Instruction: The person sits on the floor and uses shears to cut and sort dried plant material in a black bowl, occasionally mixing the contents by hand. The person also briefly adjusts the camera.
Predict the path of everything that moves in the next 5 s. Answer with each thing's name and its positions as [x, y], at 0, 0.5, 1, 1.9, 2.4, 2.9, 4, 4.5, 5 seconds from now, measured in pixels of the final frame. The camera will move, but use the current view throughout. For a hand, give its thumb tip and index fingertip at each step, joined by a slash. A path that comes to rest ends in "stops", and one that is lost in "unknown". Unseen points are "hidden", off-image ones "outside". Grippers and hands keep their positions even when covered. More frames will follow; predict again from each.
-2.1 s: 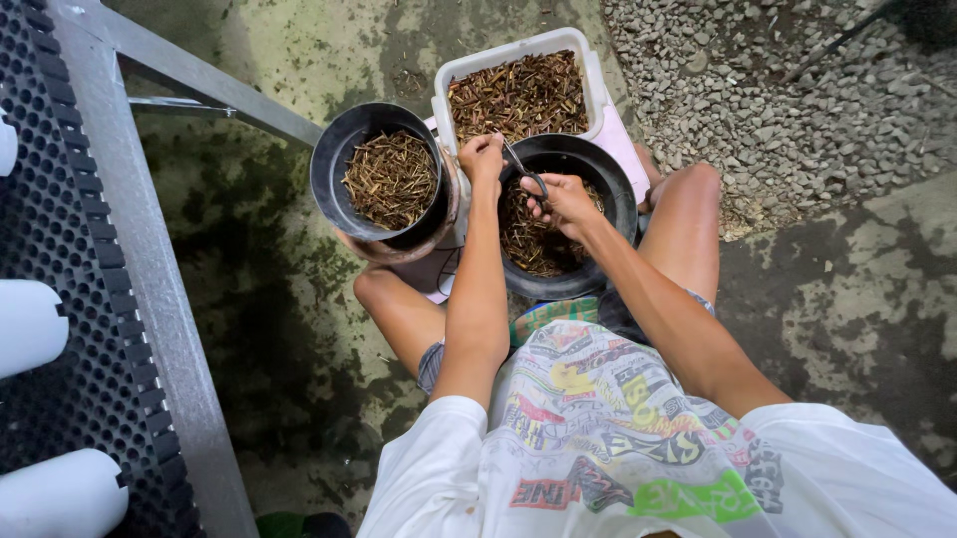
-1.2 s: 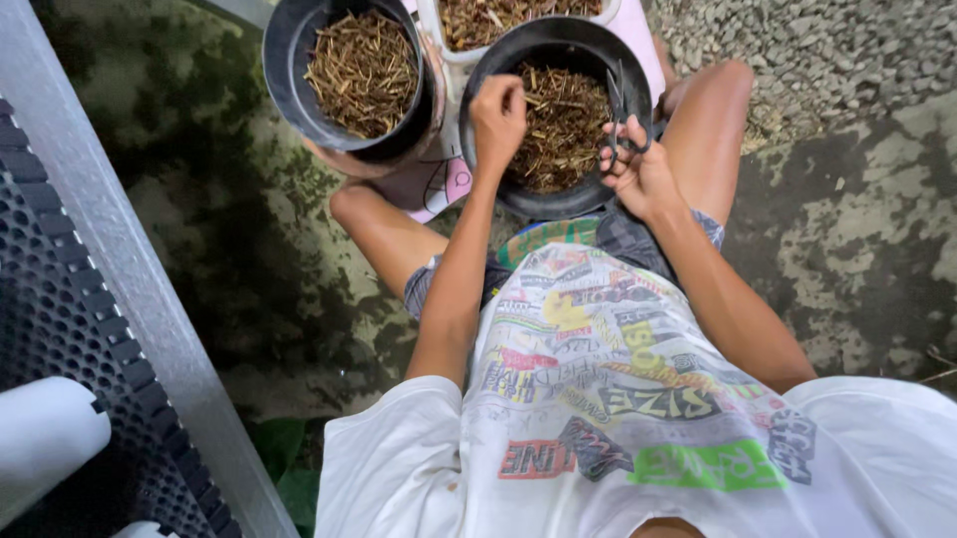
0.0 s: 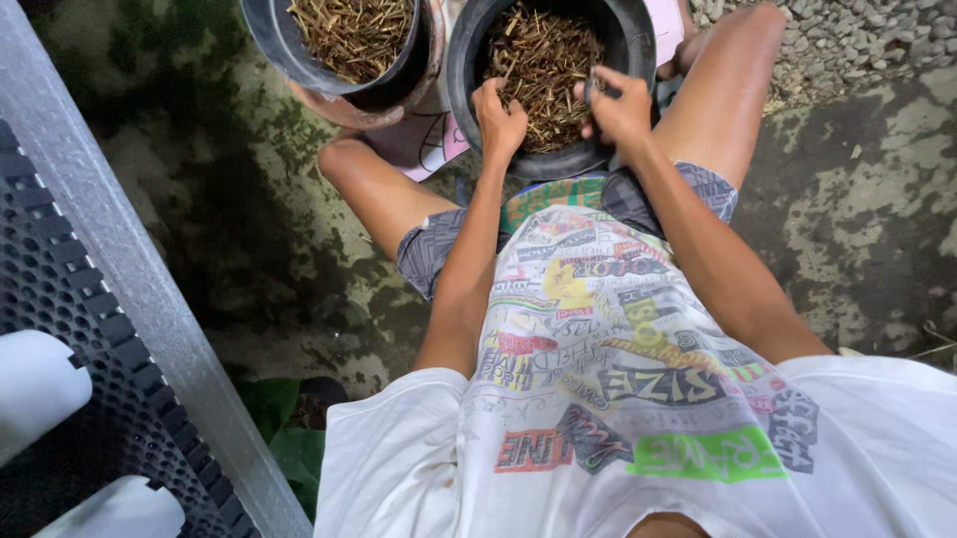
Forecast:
black-handled scissors: [592, 88] [549, 152] [573, 121] [562, 106] [568, 89] [567, 97] [565, 113] [558, 103] [567, 48]
left hand: [517, 87]/[502, 58] [515, 99]/[495, 63] [523, 94]/[524, 72] [541, 76]/[539, 71] [547, 31]/[547, 28] [547, 53]/[545, 56] [550, 73]/[554, 84] [553, 62]/[555, 78] [554, 9]/[552, 37]
right hand: [574, 88]/[586, 70] [552, 172]/[551, 149] [563, 129]/[570, 108] [557, 131]/[563, 119] [551, 108]/[563, 94] [555, 119]/[574, 111] [548, 132]/[567, 146] [543, 121]/[554, 130] [548, 73]/[561, 82]

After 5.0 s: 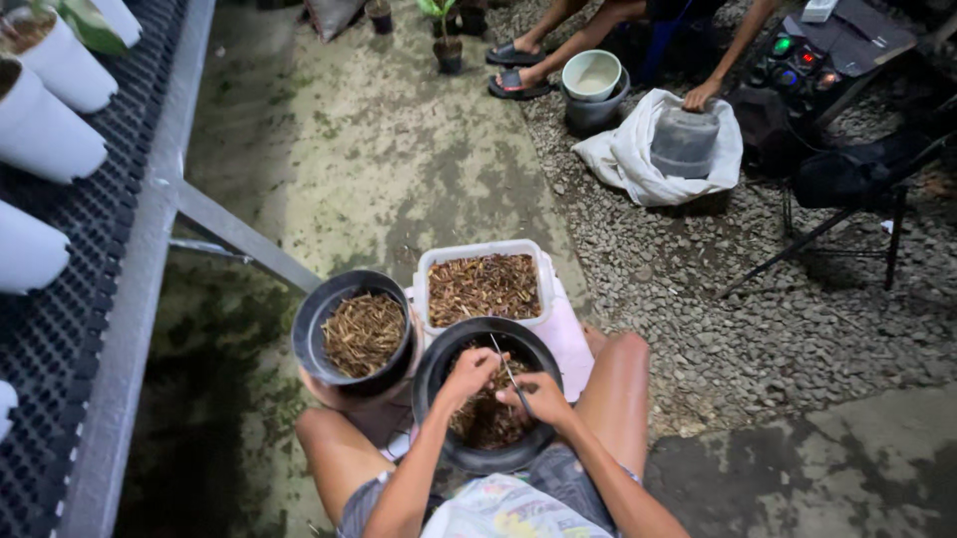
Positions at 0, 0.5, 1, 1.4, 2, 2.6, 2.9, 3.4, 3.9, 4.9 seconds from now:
black-handled scissors: [511, 378] [510, 378] [486, 354] [478, 332] [478, 343] [514, 371] [540, 371] [543, 381] [500, 413] [491, 362]
left hand: [503, 352]/[502, 368] [496, 353]/[501, 362] [478, 322]/[477, 332] [478, 312]/[477, 326] [479, 310]/[478, 327] [473, 303]/[479, 326] [475, 382]/[473, 379] [483, 418]/[477, 412] [470, 396]/[471, 394] [460, 342]/[460, 340]
right hand: [496, 394]/[507, 401] [495, 390]/[505, 397] [467, 358]/[479, 372] [471, 332]/[470, 355] [469, 331]/[469, 353] [517, 360]/[499, 379] [543, 358]/[526, 372] [533, 371]/[527, 382] [485, 429]/[498, 439] [482, 372]/[485, 384]

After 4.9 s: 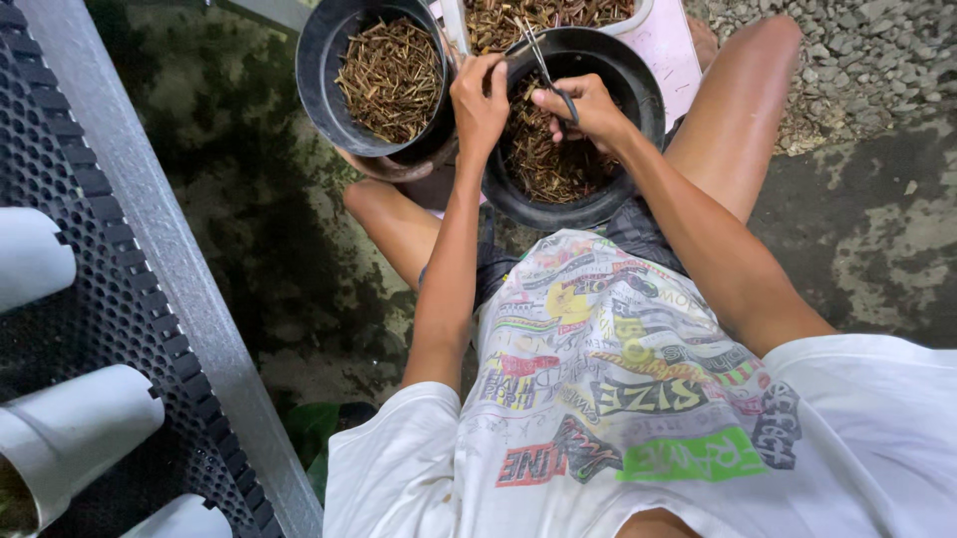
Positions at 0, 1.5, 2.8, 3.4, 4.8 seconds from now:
black-handled scissors: [547, 78] [537, 54] [528, 65] [579, 106] [605, 103]
left hand: [501, 56]/[500, 52] [501, 8]/[500, 10] [516, 14]/[514, 18] unknown
right hand: [536, 94]/[542, 109] [525, 34]/[524, 75] [512, 58]/[518, 92] [582, 108]/[563, 132] [590, 96]/[583, 111]

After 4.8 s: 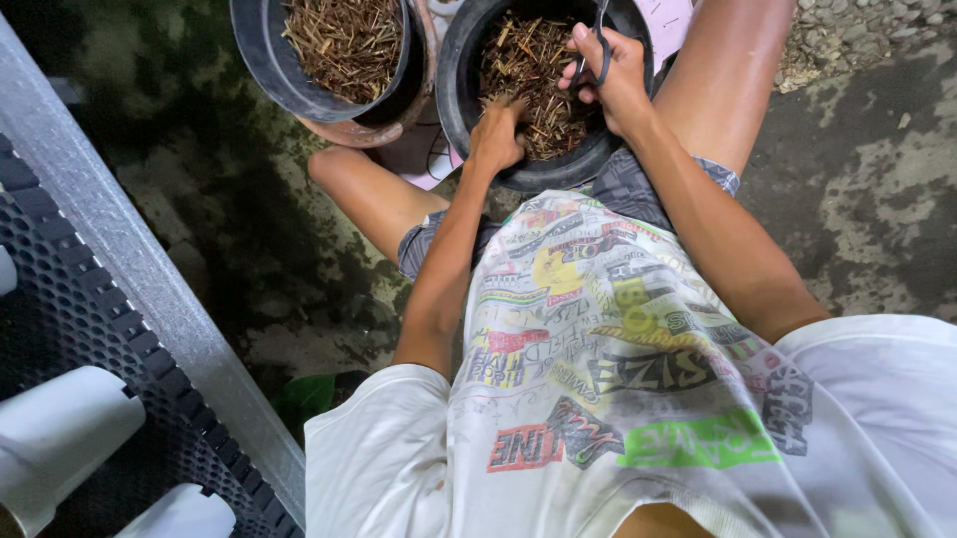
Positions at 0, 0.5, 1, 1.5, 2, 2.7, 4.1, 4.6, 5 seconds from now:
black-handled scissors: [597, 37] [593, 38] [529, 44] [524, 17] [517, 23] [583, 14] [717, 1] [542, 88] [532, 69]
left hand: [523, 135]/[526, 109] [531, 113]/[530, 111] outside outside outside [500, 23]/[494, 31] [537, 100]/[541, 89] [496, 38]/[494, 43] [508, 34]/[502, 41]
right hand: [581, 29]/[572, 48] [574, 35]/[567, 51] [506, 63]/[521, 76] [496, 29]/[513, 49] [489, 27]/[506, 52] [558, 28]/[557, 38] outside [530, 130]/[545, 111] [524, 106]/[534, 94]

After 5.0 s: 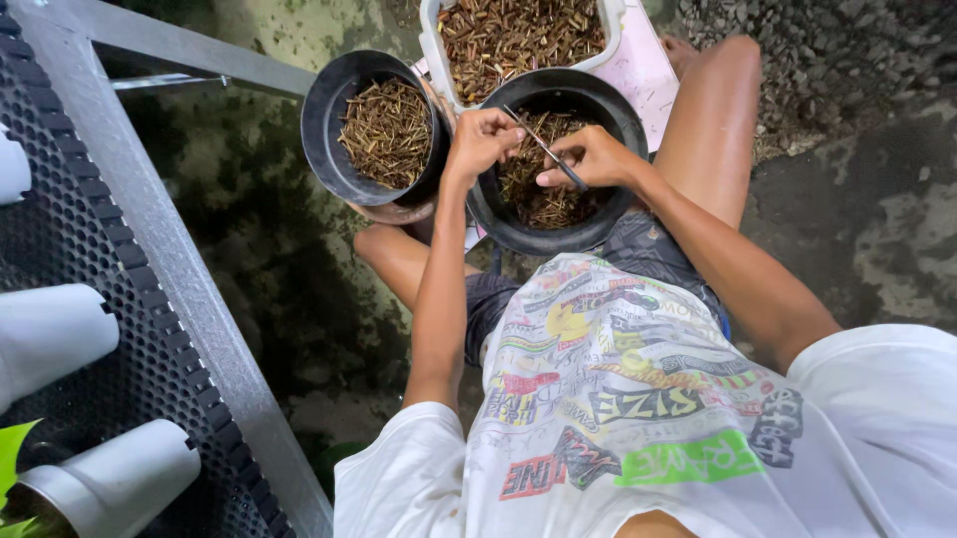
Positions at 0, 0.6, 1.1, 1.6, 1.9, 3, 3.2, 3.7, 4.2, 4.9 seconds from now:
black-handled scissors: [549, 152] [544, 93] [538, 118] [536, 99] [554, 90] [590, 128] [589, 130] stops
left hand: [526, 126]/[521, 132] [516, 53]/[514, 59] [505, 54]/[501, 44] [519, 50]/[516, 45] [511, 45]/[507, 23] [557, 186]/[566, 177] [559, 184]/[566, 173] [560, 186]/[564, 175] [580, 186]/[570, 183] [543, 162]/[540, 164]
right hand: [543, 183]/[552, 172] [524, 111]/[537, 123] [520, 138]/[535, 148] [516, 122]/[534, 129] [532, 105]/[542, 120] [570, 148]/[579, 155] [570, 150]/[580, 156] [567, 155]/[580, 159] stops

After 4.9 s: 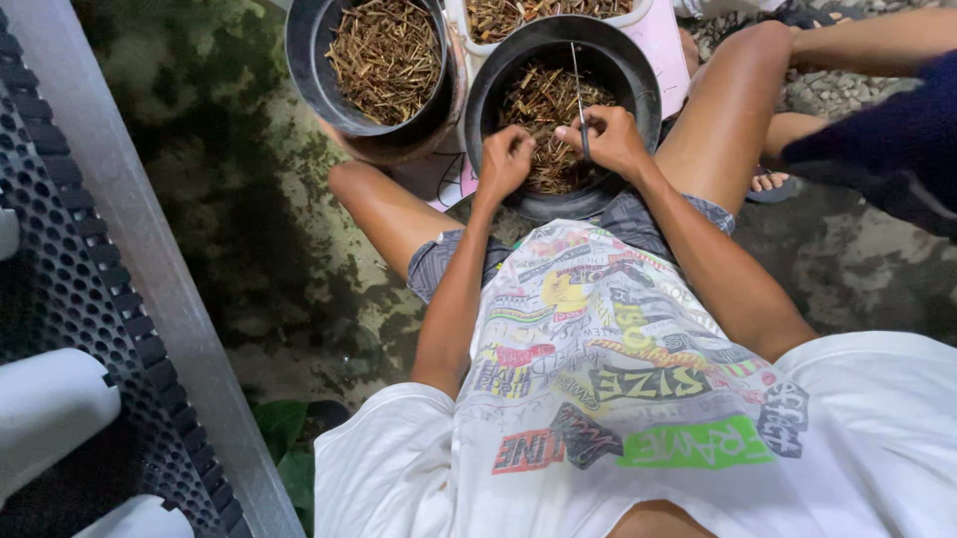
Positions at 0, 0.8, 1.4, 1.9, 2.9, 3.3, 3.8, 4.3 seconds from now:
black-handled scissors: [580, 111] [566, 104] [547, 39] [556, 44] [569, 140] [585, 138] [587, 128] [582, 140]
left hand: [537, 133]/[533, 134] [533, 59]/[531, 66] outside outside/[540, 4] outside [570, 54]/[563, 66] [591, 70]/[588, 72] [575, 73]/[575, 74]
right hand: [558, 132]/[572, 135] [554, 130]/[558, 133] [529, 62]/[539, 82] [532, 57]/[548, 78] [547, 152]/[561, 152] [562, 147]/[590, 144] [569, 150]/[594, 137] [560, 157]/[580, 142]

